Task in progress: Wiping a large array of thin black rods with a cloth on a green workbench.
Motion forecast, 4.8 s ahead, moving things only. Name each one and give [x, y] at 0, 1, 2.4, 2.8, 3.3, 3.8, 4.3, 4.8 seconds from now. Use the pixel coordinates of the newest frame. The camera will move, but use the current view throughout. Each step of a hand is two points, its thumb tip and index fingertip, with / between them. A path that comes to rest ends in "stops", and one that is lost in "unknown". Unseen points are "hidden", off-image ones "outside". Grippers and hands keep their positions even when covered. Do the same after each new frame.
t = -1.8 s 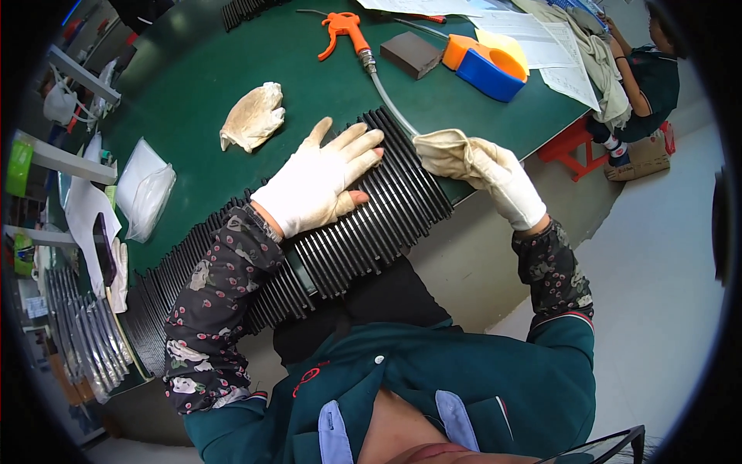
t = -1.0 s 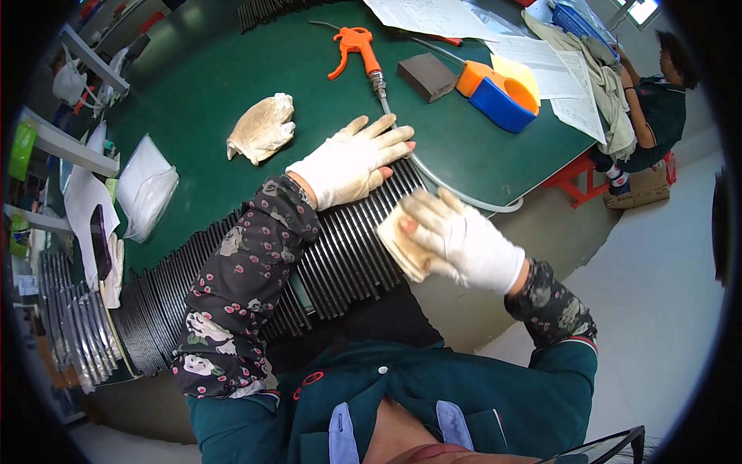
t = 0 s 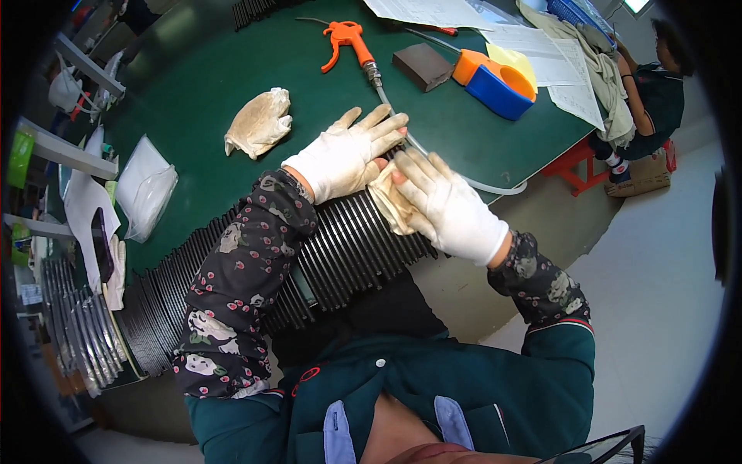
folded stained cream cloth: [392, 202] [394, 225] [362, 221] [341, 262] [286, 241] [275, 148] [308, 155] [311, 205]
left hand: [375, 163]/[402, 130] [381, 163]/[405, 130] [332, 117]/[346, 69] [211, 296]/[216, 206] [289, 379]/[267, 312] [367, 332]/[374, 291] [341, 307]/[335, 254] [321, 193]/[336, 152]
right hand: [407, 219]/[397, 177] [418, 267]/[402, 226] [391, 284]/[355, 225] [393, 308]/[331, 268] [333, 272]/[269, 242] [295, 141]/[279, 136] [324, 142]/[313, 130] [350, 209]/[319, 208]

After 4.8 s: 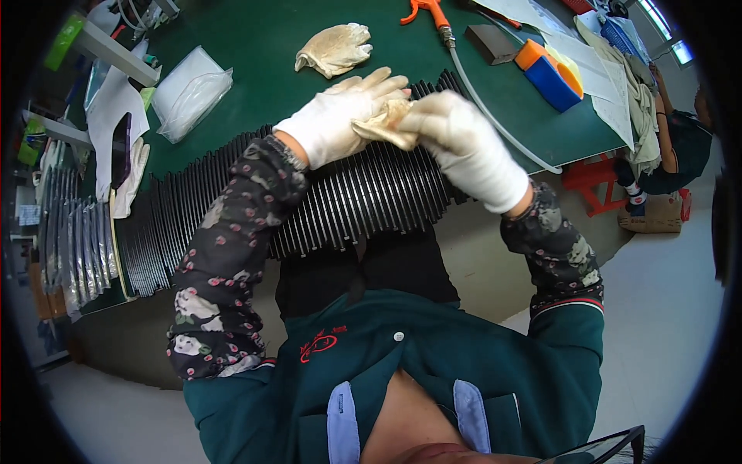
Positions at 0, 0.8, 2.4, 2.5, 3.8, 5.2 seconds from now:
folded stained cream cloth: [387, 124] [371, 259] [415, 278] [437, 252] [463, 163] [496, 203]
left hand: [384, 128]/[408, 94] [392, 130]/[415, 99] [397, 130]/[423, 92] [402, 133]/[432, 95] [443, 139]/[469, 116] [438, 107]/[452, 88]
right hand: [421, 139]/[397, 127] [384, 239]/[360, 223] [432, 289]/[422, 285] [460, 268]/[448, 261] [477, 184]/[473, 179] [501, 203]/[490, 179]

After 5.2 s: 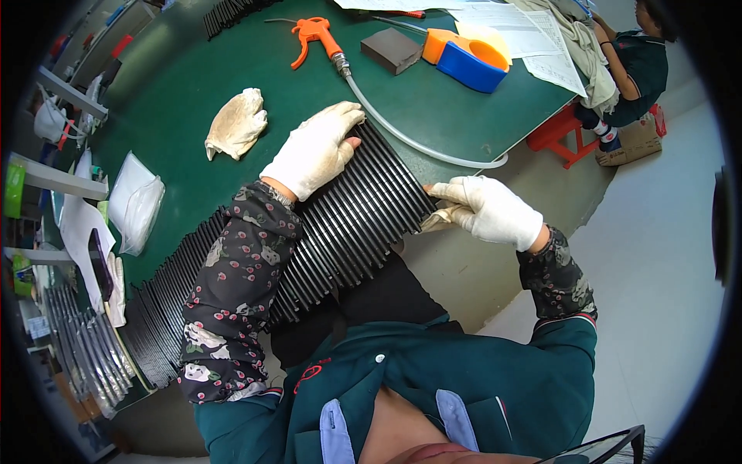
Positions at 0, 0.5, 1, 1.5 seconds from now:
folded stained cream cloth: [442, 217] [395, 186] [412, 216] [384, 71]
left hand: [354, 143]/[362, 117] [379, 171]/[397, 145] [379, 172]/[400, 143] [387, 177]/[405, 146]
right hand: [446, 216]/[428, 196] [420, 210]/[398, 202] [432, 221]/[421, 217] [379, 50]/[370, 30]

